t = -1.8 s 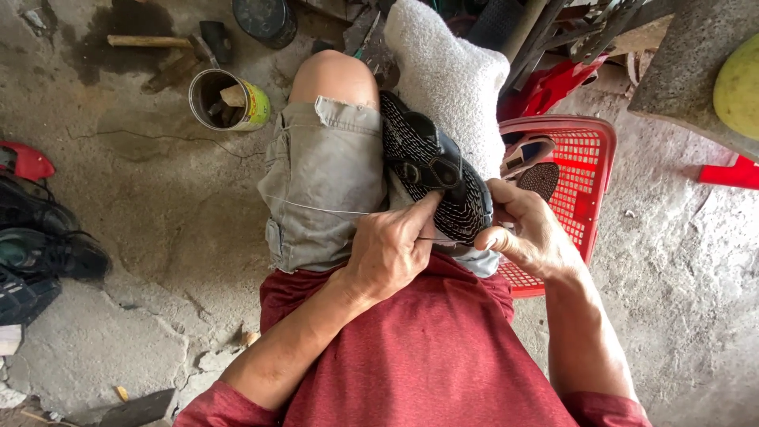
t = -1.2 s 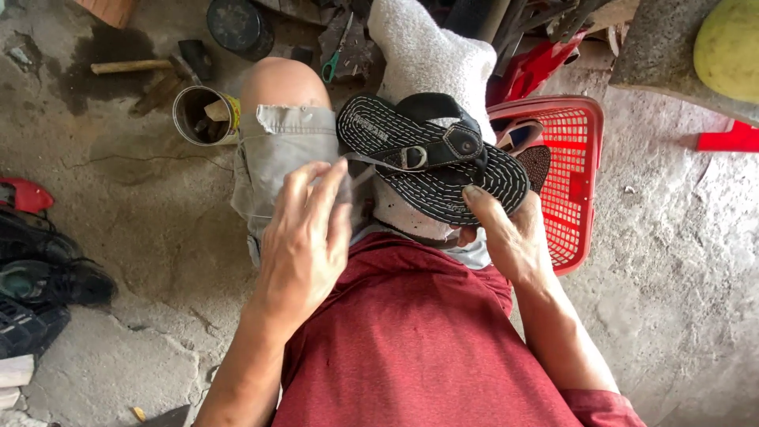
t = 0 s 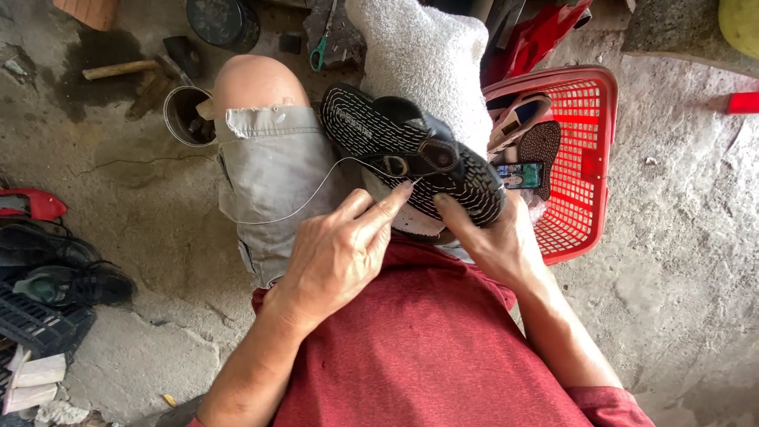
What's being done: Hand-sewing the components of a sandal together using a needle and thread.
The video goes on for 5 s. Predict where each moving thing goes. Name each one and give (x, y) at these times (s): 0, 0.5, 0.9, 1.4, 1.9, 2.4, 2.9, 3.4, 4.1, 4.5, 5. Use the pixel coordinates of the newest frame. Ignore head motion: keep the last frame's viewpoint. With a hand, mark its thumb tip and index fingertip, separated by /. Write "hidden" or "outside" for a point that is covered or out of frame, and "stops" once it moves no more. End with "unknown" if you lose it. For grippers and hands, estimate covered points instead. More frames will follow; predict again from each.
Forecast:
black sandal with white stitching: (413, 154) (386, 160) (371, 159) (364, 155) (371, 163) (368, 160) (361, 167) (338, 180) (346, 178) (339, 185) (328, 182)
wooden-handled sewing awl: (407, 189) (381, 190) (363, 184) (363, 185) (363, 185) hidden hidden hidden (328, 192) (311, 207) (294, 206)
white thread: (318, 190) (364, 170) (407, 174) (401, 168) (403, 170) (405, 172) (395, 176) (408, 166) (368, 182) (368, 189) (368, 202)
left hand: (385, 219)/(417, 189) (360, 206)/(395, 189) (346, 200)/(372, 189) (341, 195)/(366, 189) (345, 197)/(372, 194) (357, 196)/(382, 188) (347, 200)/(361, 205) (321, 203)/(315, 215) (326, 203)/(323, 217) (324, 213)/(305, 225) (313, 211)/(304, 233)
right hand: (430, 202)/(427, 201) (414, 214)/(419, 188) (397, 221)/(402, 178) (391, 218)/(396, 173) (392, 212)/(394, 181) (400, 222)/(400, 179) (385, 226)/(390, 182) (455, 153)/(462, 138) (385, 191)/(369, 175) (375, 206)/(360, 158) (375, 206)/(368, 156)

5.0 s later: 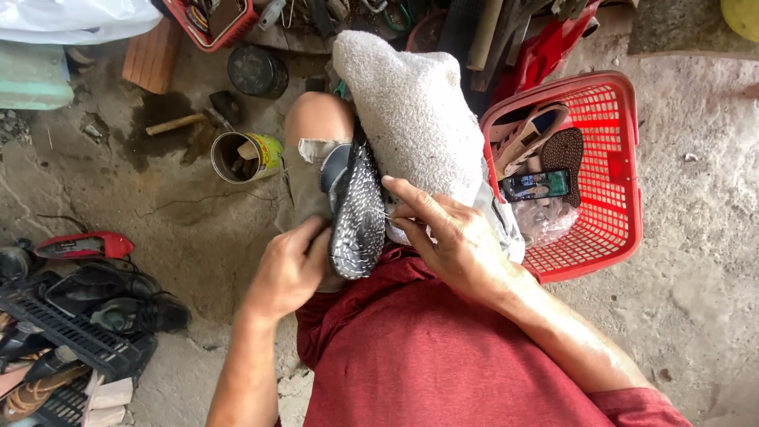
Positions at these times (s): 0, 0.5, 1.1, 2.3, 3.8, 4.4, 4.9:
black sandal with white stitching: (355, 204) (357, 207) (369, 202) (385, 199) (394, 203) (408, 199) (432, 176)
wooden-handled sewing awl: (326, 228) (322, 231) (347, 228) (350, 244) (377, 259) (379, 234) (381, 212)
white thread: (389, 218) (387, 217) (391, 211) (341, 230) (316, 248) (472, 179) (404, 202)
left hand: (343, 231)/(336, 252) (314, 238)/(318, 233) (361, 230)/(337, 241) (354, 247)/(352, 251) (394, 245)/(414, 229) (405, 253)/(421, 236) (369, 222)/(384, 196)
right hand: (397, 222)/(386, 177) (401, 222)/(386, 174) (403, 215)/(391, 168) (519, 168)/(541, 205) (413, 274)/(436, 240) (540, 125)/(541, 181) (483, 191)/(474, 216)

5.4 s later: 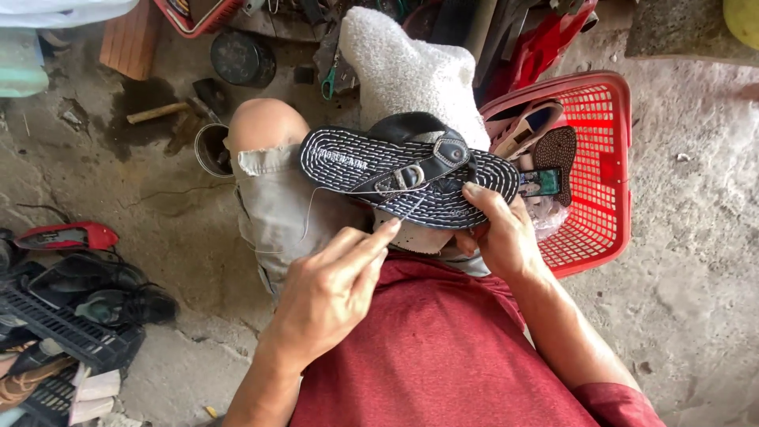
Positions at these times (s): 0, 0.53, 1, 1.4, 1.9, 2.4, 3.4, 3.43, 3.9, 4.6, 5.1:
black sandal with white stitching: (409, 174) (408, 176) (382, 192) (370, 191) (363, 195) (360, 215) stops
wooden-handled sewing awl: (395, 221) (407, 207) (372, 215) hidden hidden hidden hidden hidden (298, 243) stops
white thread: (310, 208) (316, 205) (329, 199) (404, 201) (391, 192) (529, 220) (526, 170) (526, 171) (572, 223) (504, 160) (371, 194)
left hand: (378, 256)/(394, 220) (389, 240)/(409, 203) (353, 244)/(381, 216) (359, 230)/(375, 224) (353, 223)/(366, 221) (404, 224)/(431, 173) (386, 173)/(390, 168) (389, 174)/(394, 168) (546, 264)/(585, 194) (358, 210)/(382, 200) (247, 227)/(257, 198)
right hand: (469, 189)/(471, 214) (459, 198)/(451, 216) (405, 236)/(415, 219) (404, 254)/(399, 208) (390, 252)/(391, 209) (598, 260)/(498, 180) (680, 182)/(687, 172) (688, 186)/(695, 174) (598, 207)/(597, 197) (623, 120)/(632, 115) (545, 156)/(537, 156)

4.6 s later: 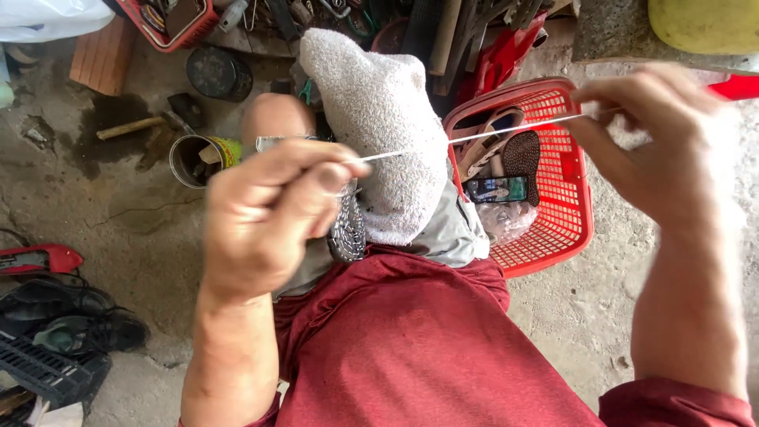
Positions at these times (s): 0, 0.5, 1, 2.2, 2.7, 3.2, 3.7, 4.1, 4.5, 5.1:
black sandal with white stitching: (346, 219) (346, 219) (346, 219) (346, 219) (346, 219) (346, 219) (346, 219) (346, 219) (346, 219) (336, 199)
white thread: (468, 138) (349, 194) (345, 204) (366, 176) (395, 140) (395, 134) (448, 167) (378, 192) (345, 194) (355, 197)
left hand: (338, 175)/(359, 166) (231, 200)/(240, 173) (231, 193)/(240, 179) (240, 227)/(248, 211) (280, 221)/(295, 201) (376, 221)/(382, 208) (349, 177)/(356, 177) (355, 179)/(368, 184) (309, 188)/(321, 179) (317, 226)/(317, 224)
right hand: (569, 106)/(576, 101) (511, 160)/(504, 162) (495, 169)/(503, 168) (548, 110)/(538, 116) (719, 74)/(747, 83) (394, 260)/(369, 148) (506, 175)/(496, 153) (389, 214)/(384, 201) (460, 146)/(445, 151) (369, 208)/(359, 187)

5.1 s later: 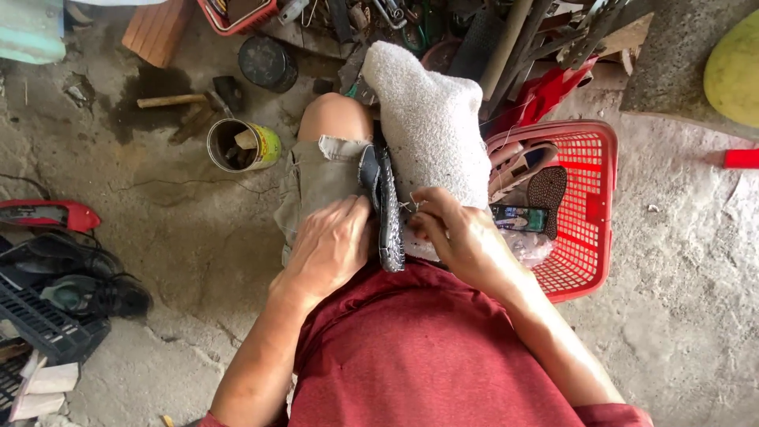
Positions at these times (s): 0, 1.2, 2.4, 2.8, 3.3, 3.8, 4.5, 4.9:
black sandal with white stitching: (384, 204) (377, 210) (372, 218) (415, 192) (409, 200) (375, 214) (393, 200) (425, 184)
wooden-handled sewing awl: hidden (350, 228) (306, 241) (377, 221) (347, 263) (337, 267) (356, 233) (379, 231)
white thread: (409, 206) (410, 220) (340, 225) (382, 214) (373, 237) (353, 247) (373, 222) (407, 211)
left hand: (361, 226)/(362, 225) (366, 234)/(333, 247) (331, 233)/(338, 242) (379, 236)/(375, 237) (367, 261)/(353, 285) (336, 277)/(313, 309) (368, 236)/(353, 251) (405, 230)/(393, 235)
right hand: (422, 219)/(414, 197) (429, 234)/(426, 207) (361, 277)/(383, 206) (446, 221)/(447, 187) (426, 230)/(431, 216) (482, 282)/(478, 217) (405, 246)/(425, 246) (458, 214)/(450, 249)

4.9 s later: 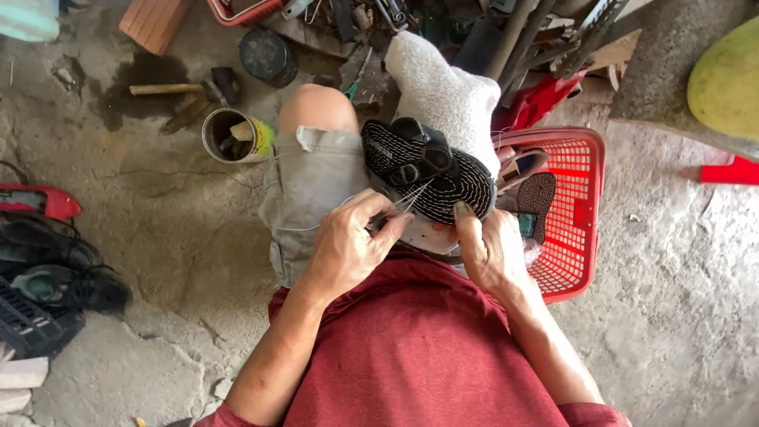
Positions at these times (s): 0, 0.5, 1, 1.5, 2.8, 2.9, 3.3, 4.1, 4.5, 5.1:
black sandal with white stitching: (428, 172) (431, 168) (432, 169) (435, 169) (427, 182) (428, 181) (429, 179) (402, 197) (402, 197) (429, 190)
wooden-handled sewing awl: (379, 218) (374, 185) (400, 209) (404, 206) (307, 224) (297, 226) (213, 265) (50, 342) (202, 291) (403, 224)
white thread: (410, 197) (416, 174) (417, 200) (419, 201) (334, 223) (366, 218) (345, 221) (220, 249) (338, 212) (323, 219)
left hand: (408, 216)/(395, 221) (402, 171)/(388, 179) (405, 206)/(413, 196) (409, 208)/(411, 203) (359, 283)/(368, 282) (344, 250)/(353, 249) (427, 245)/(420, 236) outside/(27, 316) (238, 228)/(235, 208) (405, 226)/(419, 214)
right hand: (459, 204)/(449, 239) (468, 205)/(460, 239) (472, 210)/(461, 235) (469, 211)/(466, 228) (442, 230)/(457, 225) (449, 227)/(462, 226) (449, 220)/(453, 223) (465, 218)/(462, 237) (455, 195)/(461, 163) (504, 178)/(501, 205)

